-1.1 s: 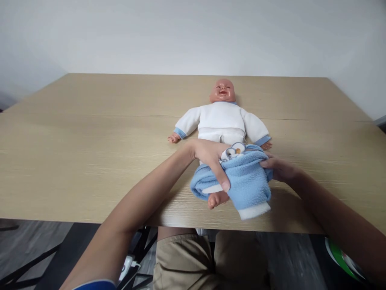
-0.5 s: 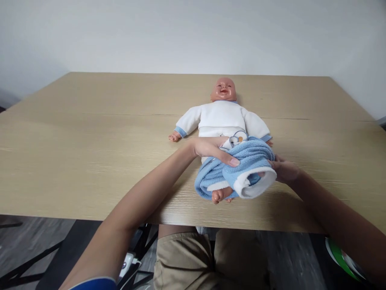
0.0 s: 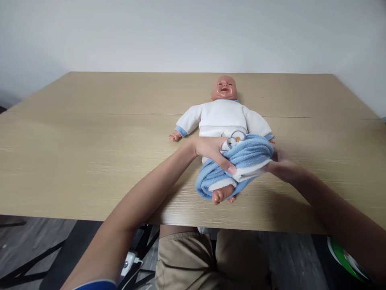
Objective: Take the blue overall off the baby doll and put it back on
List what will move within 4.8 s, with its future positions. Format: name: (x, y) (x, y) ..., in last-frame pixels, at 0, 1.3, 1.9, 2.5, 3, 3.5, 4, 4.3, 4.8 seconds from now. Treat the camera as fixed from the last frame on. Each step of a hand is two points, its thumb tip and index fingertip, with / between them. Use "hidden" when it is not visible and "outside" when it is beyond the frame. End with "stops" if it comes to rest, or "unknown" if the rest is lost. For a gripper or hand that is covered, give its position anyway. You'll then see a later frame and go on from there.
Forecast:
blue fleece overall: (238, 163) (241, 195) (239, 183) (232, 176) (222, 170) (221, 171) (219, 172) (220, 170) (218, 163)
left hand: (232, 178)/(239, 169) (228, 196)/(236, 173) (231, 192)/(238, 165) (221, 192)/(224, 168) (206, 165)/(202, 161) (203, 168)/(200, 160) (199, 167)/(194, 164) (196, 160)/(194, 159) (191, 144)/(193, 149)
right hand: (256, 168)/(245, 149) (247, 205)/(249, 194) (243, 192)/(251, 177) (249, 188)/(251, 176) (245, 152)/(247, 157) (246, 153)/(242, 157) (243, 153)/(242, 153) (244, 151)/(246, 146) (242, 150)/(244, 147)

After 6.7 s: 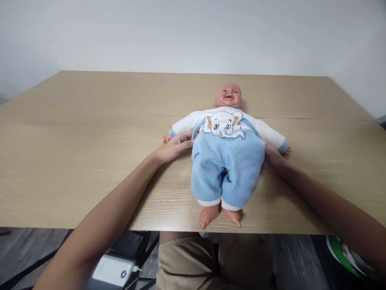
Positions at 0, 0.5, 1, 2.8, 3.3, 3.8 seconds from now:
baby doll: (227, 141) (230, 139) (226, 142) (223, 144) (222, 146) (219, 146)
left hand: (199, 143)/(205, 143) (198, 143)/(197, 143) (198, 133)/(201, 138) (201, 128)/(206, 128) (198, 124)/(197, 132) (194, 124)/(194, 127)

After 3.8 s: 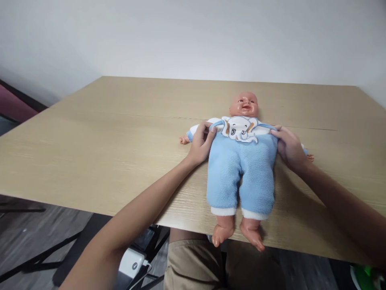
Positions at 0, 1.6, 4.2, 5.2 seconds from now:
right hand: (269, 131)/(270, 135) (225, 121)/(213, 117) (235, 122)/(243, 118) (242, 125)/(248, 120)

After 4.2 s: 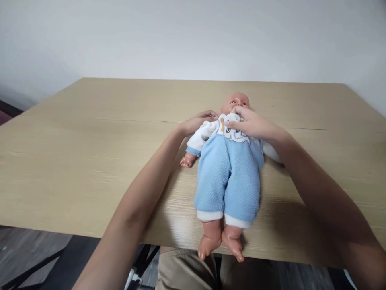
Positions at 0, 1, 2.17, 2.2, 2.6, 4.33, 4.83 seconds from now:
left hand: (219, 120)/(216, 120) (194, 152)/(197, 135) (265, 139)/(264, 136) (265, 141)/(263, 137) (263, 146)/(264, 143) (249, 120)/(246, 123) (245, 120)/(244, 120)
right hand: (223, 127)/(232, 122) (231, 129)/(238, 123) (260, 138)/(274, 130) (259, 139)/(273, 132) (260, 148)/(256, 141) unknown

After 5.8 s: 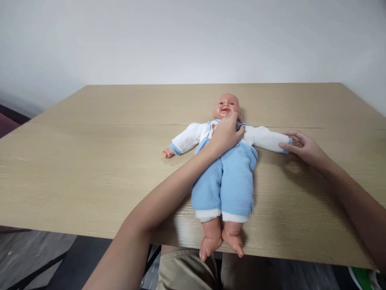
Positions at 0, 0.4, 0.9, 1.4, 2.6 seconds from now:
left hand: (241, 127)/(242, 124) (243, 124)/(240, 124) (259, 139)/(253, 138) (261, 145)/(251, 144) (259, 138)/(256, 133)
right hand: (277, 144)/(279, 136) (277, 143)/(278, 134) (255, 148)/(259, 158) (260, 146)/(258, 150) (272, 152)/(279, 135)

